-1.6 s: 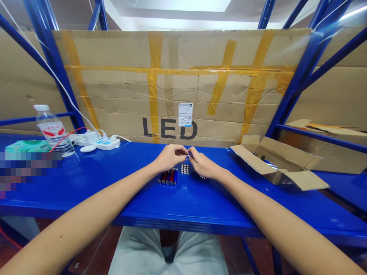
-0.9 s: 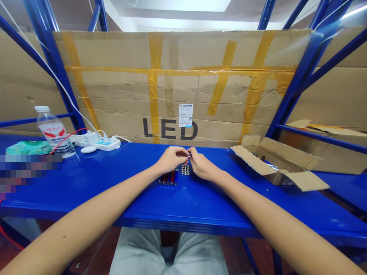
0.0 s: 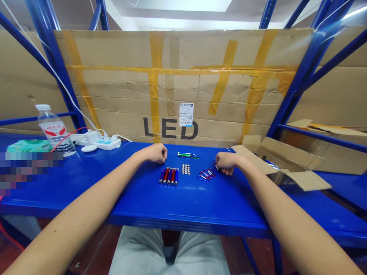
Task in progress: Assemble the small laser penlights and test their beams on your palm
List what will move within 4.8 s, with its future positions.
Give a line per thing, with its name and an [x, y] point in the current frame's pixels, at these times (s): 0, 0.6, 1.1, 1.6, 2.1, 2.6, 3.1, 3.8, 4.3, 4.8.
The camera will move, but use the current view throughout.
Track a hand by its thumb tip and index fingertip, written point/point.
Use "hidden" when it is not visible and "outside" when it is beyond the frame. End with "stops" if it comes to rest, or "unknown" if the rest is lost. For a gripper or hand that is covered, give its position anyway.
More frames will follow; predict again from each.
left hand: [161, 162]/[165, 160] [161, 162]/[165, 162] [162, 163]/[165, 163] [163, 165]/[167, 165] [179, 153]/[182, 154] [186, 156]/[188, 156] [186, 160]/[186, 159] [187, 153]/[185, 158] [186, 161]/[186, 162] [180, 158]/[182, 158]
right hand: [219, 169]/[219, 171] [218, 171]/[217, 171] [218, 167]/[215, 167] [217, 166]/[213, 167] [204, 157]/[196, 156] [198, 158]/[191, 157] [194, 160]/[192, 161] [192, 155]/[191, 156] [196, 157]/[195, 157] [194, 155]/[193, 156]

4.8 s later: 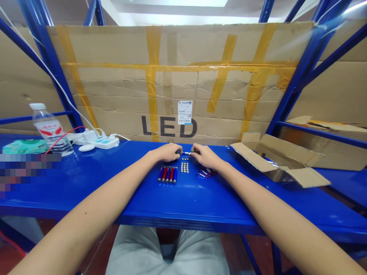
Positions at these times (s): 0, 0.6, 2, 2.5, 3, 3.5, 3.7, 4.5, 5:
green penlight barrel: [179, 152] hidden [153, 169] [154, 171] [153, 171] [157, 174] stops
green carabiner clip: hidden hidden [196, 155] [196, 156] [196, 156] [196, 156] [196, 156] [189, 151] [190, 153]
left hand: [179, 156]/[181, 156] [185, 159]/[184, 161] [159, 167]/[158, 164] [158, 168]/[158, 166] [157, 166]/[158, 165] [160, 170]/[160, 165] [160, 170]/[159, 166] [187, 152]/[186, 153] [186, 151]/[186, 152]

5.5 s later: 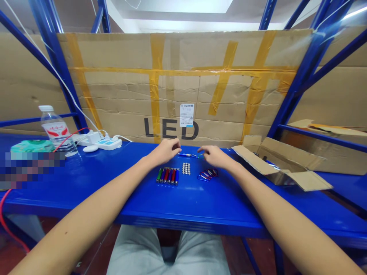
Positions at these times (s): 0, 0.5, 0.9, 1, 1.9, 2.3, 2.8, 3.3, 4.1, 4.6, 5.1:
green carabiner clip: [208, 161] [221, 167] [223, 170] [222, 170] [219, 172] [219, 172] [219, 172] hidden hidden hidden hidden
left hand: [183, 150]/[182, 150] [170, 158]/[168, 159] [165, 160]/[167, 160] [165, 160]/[167, 160] [161, 161]/[162, 163] [161, 166]/[160, 168] [169, 153]/[170, 155] [183, 158]/[186, 157] [183, 154]/[190, 151] [189, 153]/[191, 149] [189, 156]/[188, 155]
right hand: [202, 154]/[195, 153] [223, 166]/[225, 168] [226, 169]/[221, 170] [226, 169]/[222, 171] [224, 171]/[223, 171] [221, 164]/[219, 166] [213, 158]/[208, 158] [195, 160]/[189, 159] [195, 154]/[190, 153] [192, 156]/[190, 152] [193, 157]/[194, 155]

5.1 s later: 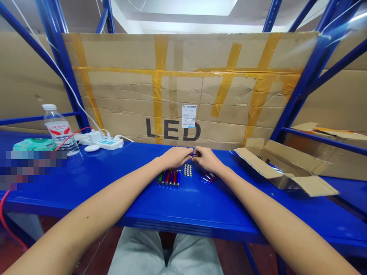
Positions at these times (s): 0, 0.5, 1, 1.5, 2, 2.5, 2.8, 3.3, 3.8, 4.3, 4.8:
blue penlight barrel: [191, 155] [184, 155] [179, 154] [183, 157] [183, 157] [183, 155] [171, 159] [150, 166] [154, 175] [157, 176] [156, 178]
left hand: [191, 157]/[190, 157] [183, 159]/[183, 161] [180, 158]/[182, 159] [184, 160]/[187, 162] [184, 160]/[188, 162] [184, 158]/[187, 157] [162, 160]/[163, 158] [157, 165]/[155, 164] [157, 172]/[156, 169] [159, 175]/[158, 169] [190, 156]/[190, 152]
right hand: [194, 159]/[196, 157] [198, 160]/[198, 158] [196, 157]/[196, 157] [196, 158]/[194, 158] [196, 158]/[195, 157] [198, 158]/[196, 156] [200, 158]/[200, 157] [201, 160]/[201, 158] [203, 158]/[202, 156] [203, 158]/[202, 157] [192, 157]/[197, 153]

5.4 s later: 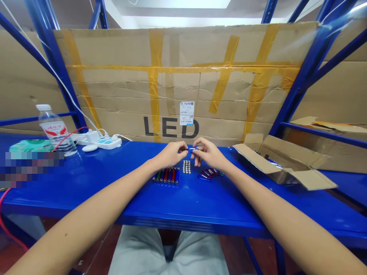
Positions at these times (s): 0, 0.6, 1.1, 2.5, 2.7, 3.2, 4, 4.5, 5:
blue carabiner clip: [194, 148] [193, 152] [194, 149] [194, 153] [194, 153] [195, 151] [237, 173] [231, 175] [228, 174]
left hand: [187, 152]/[189, 153] [189, 152]/[192, 155] [187, 148]/[189, 151] [189, 151]/[192, 155] [190, 151]/[192, 154] [189, 148]/[191, 147] [170, 151]/[172, 151] [168, 156]/[170, 156] [168, 157]/[170, 157]
right hand: [192, 151]/[194, 148] [194, 151]/[193, 152] [193, 148]/[192, 147] [197, 153]/[194, 155] [197, 153]/[194, 155] [199, 150]/[194, 150] [235, 170]/[233, 170] [235, 174]/[233, 175] [232, 173]/[231, 173]

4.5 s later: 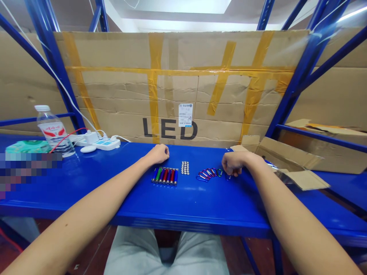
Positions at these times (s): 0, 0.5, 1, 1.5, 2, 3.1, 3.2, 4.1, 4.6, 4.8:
left hand: [167, 157]/[168, 157] [167, 158]/[168, 158] [163, 159]/[165, 161] [155, 165]/[155, 167] [157, 166]/[154, 167] [162, 157]/[161, 158] [162, 157]/[162, 157] [163, 157]/[162, 158] [176, 167]/[178, 168] [177, 168]/[177, 169]
right hand: [232, 174]/[230, 175] [230, 174]/[228, 174] [228, 168]/[228, 169] [222, 166]/[223, 167] [222, 167]/[223, 169] [213, 158]/[211, 160] [212, 158]/[211, 161] [209, 159]/[208, 161] [184, 171]/[178, 174] [181, 174]/[174, 177]

